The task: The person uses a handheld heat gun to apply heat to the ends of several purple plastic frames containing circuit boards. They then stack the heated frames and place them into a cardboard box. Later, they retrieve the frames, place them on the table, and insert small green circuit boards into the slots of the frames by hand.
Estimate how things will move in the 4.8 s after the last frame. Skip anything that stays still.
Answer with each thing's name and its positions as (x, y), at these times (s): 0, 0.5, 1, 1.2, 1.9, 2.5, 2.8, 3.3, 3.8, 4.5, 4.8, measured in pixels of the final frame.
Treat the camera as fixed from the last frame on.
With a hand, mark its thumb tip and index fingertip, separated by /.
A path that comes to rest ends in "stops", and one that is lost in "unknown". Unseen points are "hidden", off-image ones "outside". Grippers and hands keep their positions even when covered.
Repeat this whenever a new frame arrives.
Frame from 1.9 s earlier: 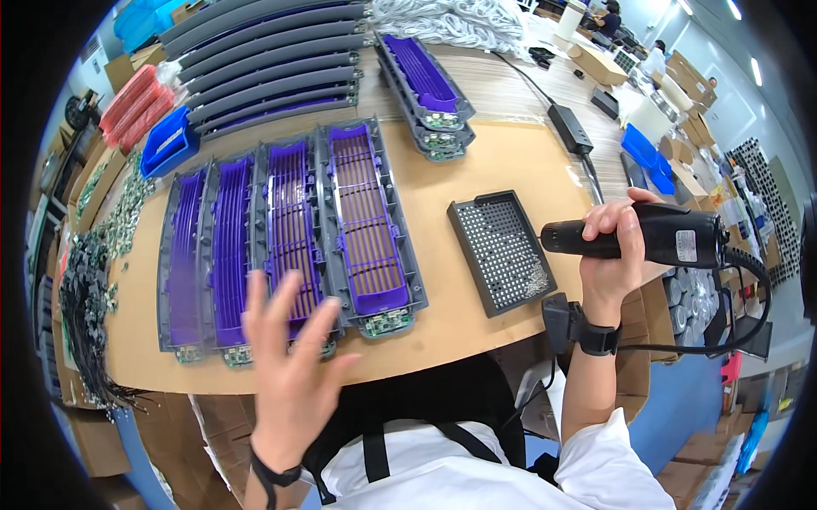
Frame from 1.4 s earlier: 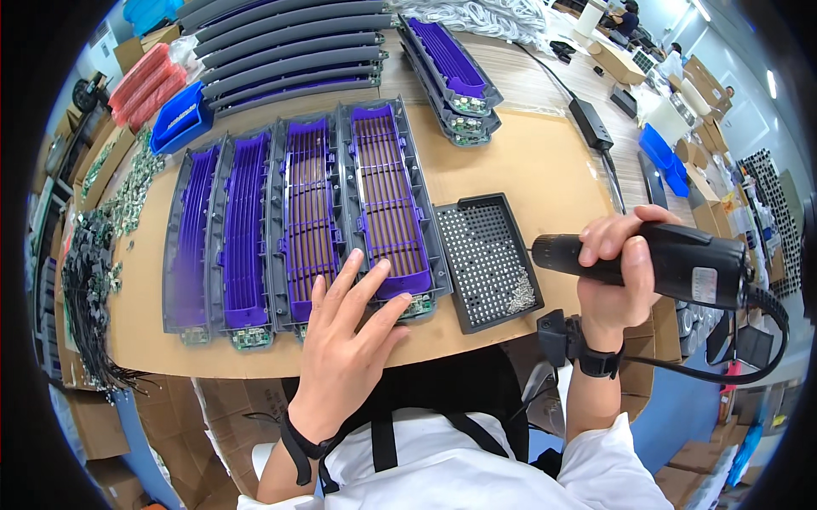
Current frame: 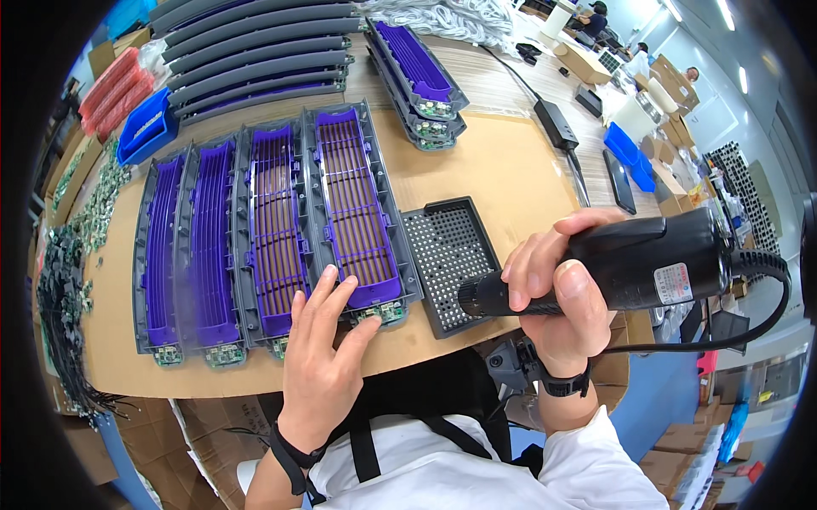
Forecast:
black electric screwdriver: (615, 265) (607, 271) (583, 331) (565, 324) (543, 305) (538, 270) (523, 245) (620, 263) (613, 255) (584, 243) (558, 206)
right hand: (564, 266)/(561, 207) (520, 315)/(534, 231) (517, 361)/(522, 249) (500, 354)/(503, 245) (465, 342)/(480, 246) (415, 338)/(422, 262) (411, 311)/(432, 241) (571, 280)/(560, 197) (544, 261)/(546, 202) (484, 257)/(502, 207) (474, 239)/(482, 185)

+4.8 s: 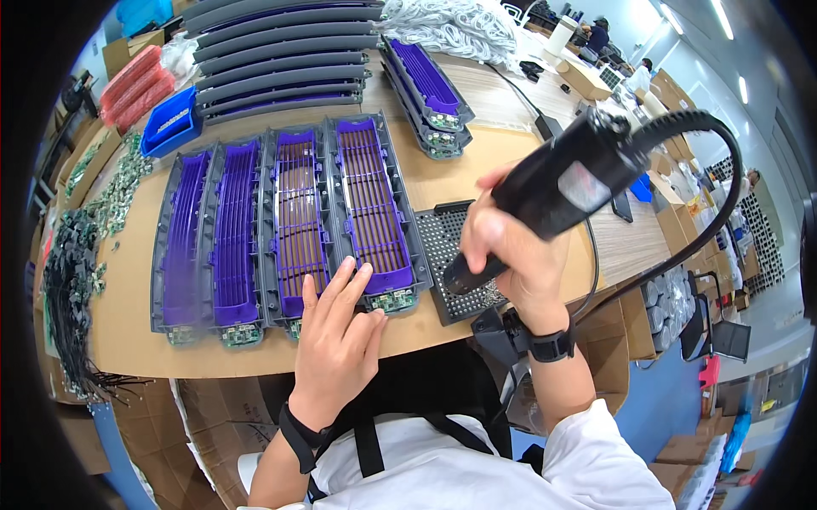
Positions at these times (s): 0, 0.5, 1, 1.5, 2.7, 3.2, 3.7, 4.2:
black electric screwdriver: (546, 194) (592, 268) (501, 261) (473, 256) (618, 266) (610, 243) (601, 242) (593, 242)
left hand: (374, 320)/(371, 326) (376, 324)/(375, 326) (377, 324)/(372, 324) (378, 326)/(373, 324) (300, 351)/(300, 339) (294, 346)/(299, 339) stops
right hand: (476, 220)/(483, 180) (568, 280)/(562, 210) (375, 296)/(420, 218) (344, 301)/(378, 238) (629, 278)/(618, 207) (548, 251)/(562, 204) (529, 250)/(545, 204) (519, 258)/(538, 207)

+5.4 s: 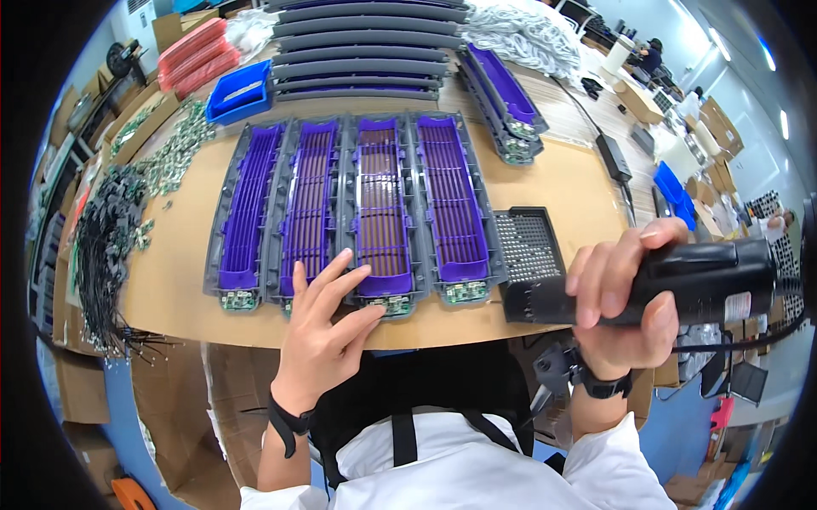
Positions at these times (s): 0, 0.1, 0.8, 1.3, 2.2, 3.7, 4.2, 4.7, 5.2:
black electric screwdriver: (657, 286) (633, 294) (541, 264) (516, 268) (551, 261) (651, 234) (670, 270) (500, 251) (454, 233)
left hand: (368, 320)/(377, 316) (368, 321)/(377, 316) (374, 321)/(383, 315) (374, 324)/(380, 315) (371, 321)/(375, 318) (357, 324)/(356, 325) (363, 323)/(364, 325) (371, 322)/(372, 325) (375, 324)/(373, 323)
right hand: (668, 306)/(645, 222) (627, 317)/(607, 222) (435, 291)/(466, 215) (431, 296)/(453, 214) (468, 315)/(465, 206) (597, 230)/(604, 202) (666, 286)/(656, 222) (374, 282)/(414, 196) (328, 269)/(376, 197)

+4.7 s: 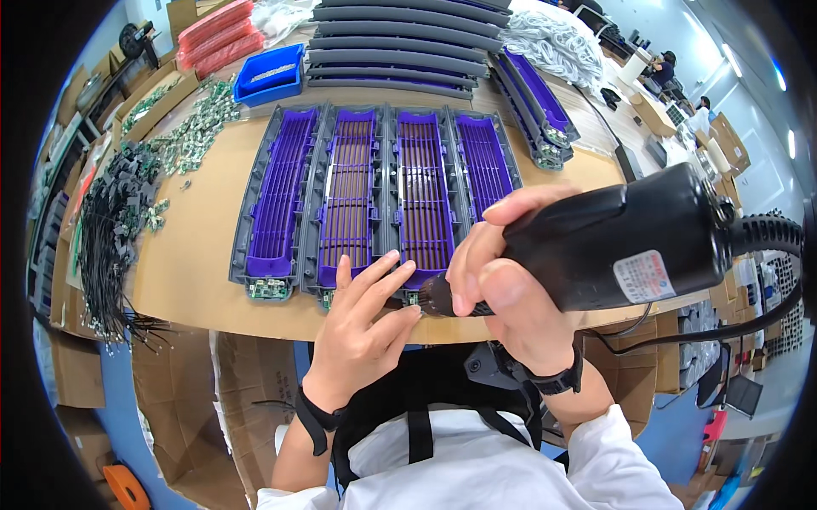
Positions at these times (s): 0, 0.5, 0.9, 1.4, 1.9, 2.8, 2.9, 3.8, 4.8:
black electric screwdriver: (590, 249) (546, 230) (519, 217) (493, 205) (479, 202) (699, 279) (697, 277) (684, 256) (673, 257)
left hand: (408, 317)/(409, 319) (412, 319)/(410, 317) (412, 321)/(410, 321) (410, 314)/(412, 314) (409, 312)/(410, 309) (331, 324)/(332, 313) (329, 325)/(330, 315) (319, 322)/(321, 319) (322, 319)/(329, 316)
right hand: (482, 272)/(501, 193) (417, 258)/(456, 190) (386, 266)/(425, 204) (384, 283)/(413, 228) (393, 277)/(406, 224) (706, 276)/(700, 222) (700, 271)/(695, 221) (651, 249)/(655, 219) (636, 254)/(639, 217)

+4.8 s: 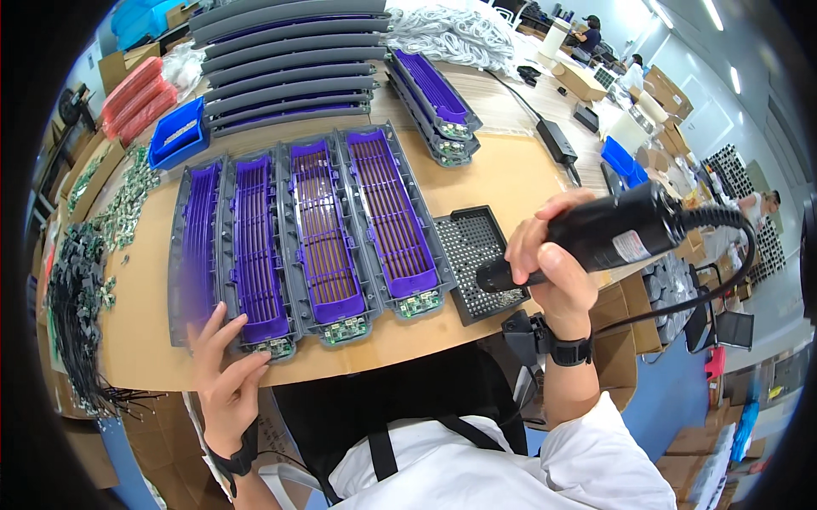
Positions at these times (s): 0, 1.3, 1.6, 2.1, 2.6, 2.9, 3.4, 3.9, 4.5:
black electric screwdriver: (590, 238) (290, 357) (282, 353) (272, 323) (334, 326) (607, 248) (599, 240) (590, 236) (560, 202)
left hand: (259, 366)/(262, 362) (267, 365)/(272, 361) (267, 366)/(273, 360) (270, 365)/(274, 362) (270, 365)/(267, 362) (260, 369)/(256, 368) (252, 371)/(248, 372) stops
right hand: (538, 248)/(541, 202) (252, 382)/(263, 285) (244, 380)/(258, 287) (231, 386)/(244, 312) (338, 372)/(302, 235) (587, 236)/(579, 185) (560, 231)/(556, 200) (537, 236)/(548, 203) (496, 206)/(508, 184)

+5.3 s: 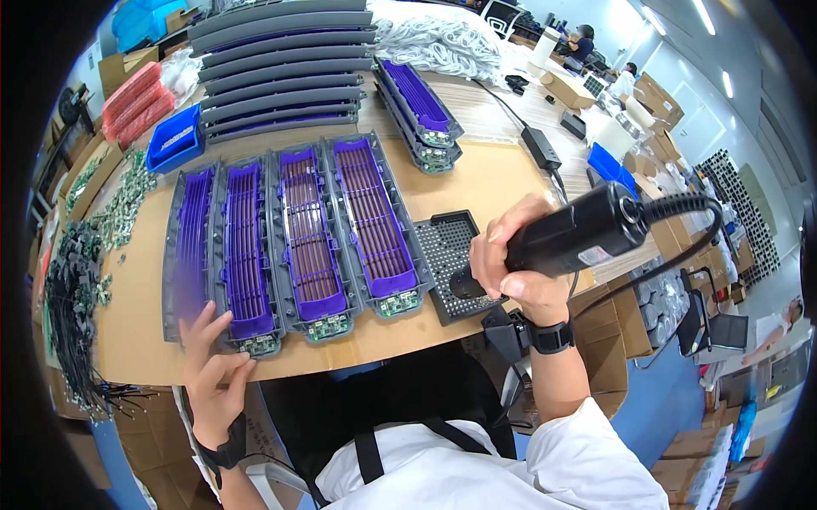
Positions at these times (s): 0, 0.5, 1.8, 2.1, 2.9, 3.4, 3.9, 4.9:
black electric screwdriver: (555, 242) (567, 237) (216, 291) (196, 302) (195, 297) (175, 324) (175, 324) (184, 305)
left hand: (242, 363)/(238, 365) (243, 364)/(241, 365) (258, 360)/(256, 364) (259, 360)/(256, 365) (261, 360)/(256, 367) (255, 352)/(243, 350) (249, 348)/(242, 348) (258, 361)/(251, 355)
right hand: (498, 280)/(492, 221) (526, 223)/(532, 199) (171, 326)/(172, 287) (161, 333)/(173, 272) (165, 323)/(181, 261) (160, 341)/(172, 261) (153, 343)/(181, 252) (159, 335)/(183, 258)

